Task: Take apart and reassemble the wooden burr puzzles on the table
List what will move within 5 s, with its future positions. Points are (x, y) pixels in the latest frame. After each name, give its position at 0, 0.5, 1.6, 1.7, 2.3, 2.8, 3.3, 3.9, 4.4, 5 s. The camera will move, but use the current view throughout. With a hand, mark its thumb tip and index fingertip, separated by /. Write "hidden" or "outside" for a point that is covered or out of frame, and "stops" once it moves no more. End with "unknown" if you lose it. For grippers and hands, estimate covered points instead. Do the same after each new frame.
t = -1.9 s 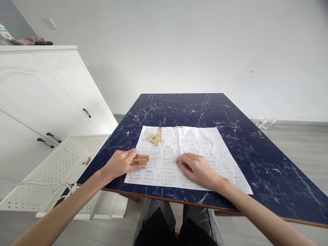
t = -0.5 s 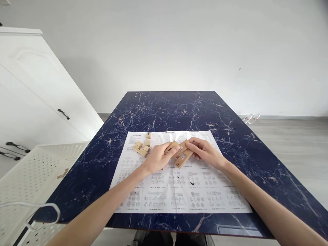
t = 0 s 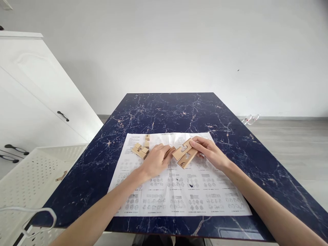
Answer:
flat slotted wooden puzzle piece: (170, 151) (164, 147) (172, 139) (172, 138) (169, 137) (175, 142) (181, 145) (182, 146) (182, 147) (169, 137)
flat notched wooden piece marked 3: (188, 158) (187, 162) (179, 145) (179, 143) (177, 144) (177, 147) (178, 145) (179, 146) (178, 145) (168, 139)
flat notched wooden puzzle piece: (182, 150) (181, 156) (179, 160) stops
left hand: (175, 150)/(170, 160) (169, 147)/(162, 155) (172, 147)/(177, 141) (173, 146)/(176, 138) (170, 148)/(170, 133) (174, 153)/(176, 134) (179, 157)/(182, 137) (179, 157)/(187, 140) (178, 158)/(185, 142) (166, 142)/(168, 136)
right hand: (191, 142)/(189, 149) (187, 147)/(188, 154) (187, 142)/(188, 147) (187, 142)/(188, 146) (186, 145)/(188, 148) (183, 149)/(187, 151) (181, 152)/(186, 151) (180, 154)/(186, 153) (179, 154)/(185, 153) (182, 150)/(183, 148)

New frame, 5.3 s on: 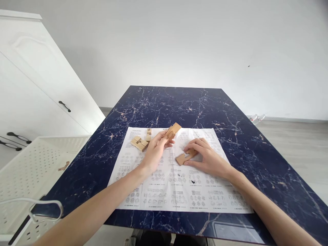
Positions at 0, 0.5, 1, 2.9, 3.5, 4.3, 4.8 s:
flat slotted wooden puzzle piece: (172, 131) (176, 138) (175, 139) (186, 145) (182, 145) (182, 145) (199, 131)
flat notched wooden piece marked 3: (171, 134) (174, 135) (172, 137) (185, 144) (181, 144) (182, 145) (198, 130)
flat notched wooden puzzle piece: (186, 156) (190, 152) (198, 137) (189, 145) (182, 145) (183, 145) (199, 131)
left hand: (169, 135)/(174, 132) (173, 136)/(172, 130) (175, 138)/(176, 135) (188, 148)/(194, 146) (183, 142)/(194, 146) (190, 158)/(184, 135) (184, 145)/(178, 132)
right hand: (185, 161)/(184, 153) (187, 154)/(190, 149) (199, 136)/(198, 145) (184, 154)/(184, 172) (189, 150)/(188, 148) (192, 145)/(190, 149) (208, 132)/(208, 139)

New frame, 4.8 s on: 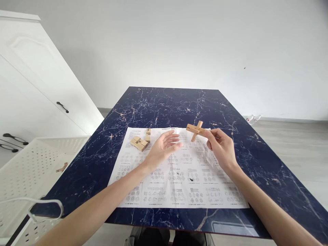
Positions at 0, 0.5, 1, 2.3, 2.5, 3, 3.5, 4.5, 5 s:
flat slotted wooden puzzle piece: (197, 131) (209, 130) stops
flat notched wooden piece marked 3: (196, 130) (208, 130) (211, 131) stops
flat notched wooden puzzle piece: (197, 131) (209, 130) stops
pale notched wooden block: (148, 135) (148, 135) (148, 135) (145, 140) (145, 140) (146, 141) (160, 159) (133, 160) (139, 159)
pale notched wooden block: (141, 141) (141, 141) (141, 141) (140, 142) (140, 142) (141, 142) (161, 165) (167, 170) (167, 174)
pale notched wooden block: (138, 145) (138, 145) (138, 145) (136, 145) (135, 144) (137, 144) (159, 172) (155, 167) (155, 167)
left hand: (182, 144)/(177, 132) (180, 145)/(177, 138) (181, 149)/(180, 143) (148, 148)/(143, 134) (147, 149)/(139, 134) (150, 150)/(146, 133) (170, 180)/(168, 154) (121, 149)/(144, 156) (134, 144)/(146, 164)
right hand: (205, 131)/(206, 138) (217, 130)/(218, 134) (196, 145)/(200, 148) (187, 154)/(190, 157) (187, 154)/(190, 157) (186, 154)/(189, 157) (186, 156)/(189, 159) (169, 170)/(164, 161) (170, 172)/(170, 166)

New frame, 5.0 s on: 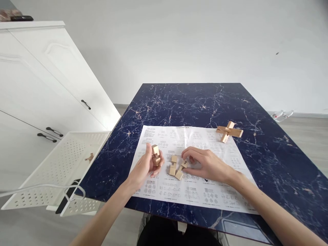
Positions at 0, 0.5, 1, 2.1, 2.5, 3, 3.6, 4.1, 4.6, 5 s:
pale notched wooden block: (156, 155) (167, 143) (181, 144) (185, 148) (186, 151) (187, 151) (187, 148) (187, 149) (178, 138) (174, 135)
pale notched wooden block: (181, 170) (185, 153) (188, 141) (188, 143) (188, 144) (187, 147) (186, 145) (187, 146) (177, 136) (173, 133)
left hand: (151, 142)/(162, 160) (174, 146)/(177, 144) (189, 151)/(191, 143) (193, 160)/(189, 139) (185, 145)/(187, 143) (195, 163)/(190, 142) (191, 164)/(190, 142) (192, 165)/(191, 144) (186, 149)/(181, 133) (182, 144)/(175, 130)
right hand: (184, 169)/(184, 163) (188, 156)/(185, 150) (189, 149)/(190, 146) (194, 145)/(196, 149) (194, 143)/(196, 152) (194, 141)/(198, 155) (193, 146)/(194, 147) (194, 147)/(195, 149) (188, 152)/(188, 143) (181, 165)/(176, 163)

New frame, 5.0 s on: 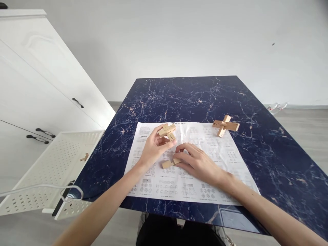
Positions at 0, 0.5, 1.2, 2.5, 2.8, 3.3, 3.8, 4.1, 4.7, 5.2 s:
pale notched wooden block: (169, 133) (173, 135) (180, 144) (184, 153) (194, 137) (234, 145) stops
pale notched wooden block: (167, 130) (172, 133) (179, 140) (182, 152) (193, 136) (235, 145) stops
pale notched wooden block: (171, 163) (184, 139) (185, 144) (186, 153) (195, 139) (234, 147) stops
left hand: (177, 142)/(169, 126) (181, 148)/(174, 128) (186, 155)/(182, 134) (188, 168)/(190, 142) (183, 151)/(177, 129) (180, 154)/(181, 143) (151, 180)/(152, 183) (146, 179)/(146, 182) (147, 179)/(147, 182) (148, 178)/(147, 180)
right hand: (177, 163)/(172, 161) (190, 140)/(184, 139) (189, 142)/(179, 139) (188, 146)/(196, 162) (198, 137)/(196, 151) (232, 146)/(228, 152) (208, 180)/(207, 183) (211, 178)/(208, 181) stops

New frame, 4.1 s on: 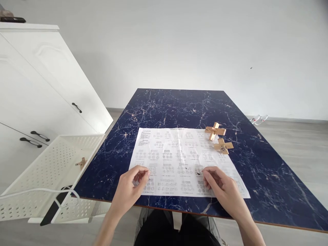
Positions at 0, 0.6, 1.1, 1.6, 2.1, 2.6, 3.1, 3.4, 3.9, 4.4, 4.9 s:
flat slotted wooden puzzle piece: (215, 131) (215, 131) (215, 131) (215, 131) (215, 131) (215, 131) (215, 131) (215, 131) (215, 131) (215, 131) (204, 128)
flat notched wooden piece marked 3: (215, 131) (215, 131) (215, 131) (215, 131) (215, 131) (215, 131) (215, 131) (215, 131) (215, 131) (215, 131) (204, 128)
flat notched wooden puzzle piece: (214, 131) (214, 131) (214, 131) (214, 131) (214, 131) (214, 131) (214, 131) (214, 131) (214, 131) (214, 131) (204, 128)
right hand: (205, 172)/(203, 177) (205, 172)/(202, 177) (205, 172)/(201, 177) (205, 172)/(201, 177) (205, 172)/(201, 177) (205, 172)/(201, 177) (205, 172)/(201, 177) (205, 173)/(201, 177) (204, 173)/(200, 177) (221, 141)/(220, 142) (212, 126)/(210, 129)

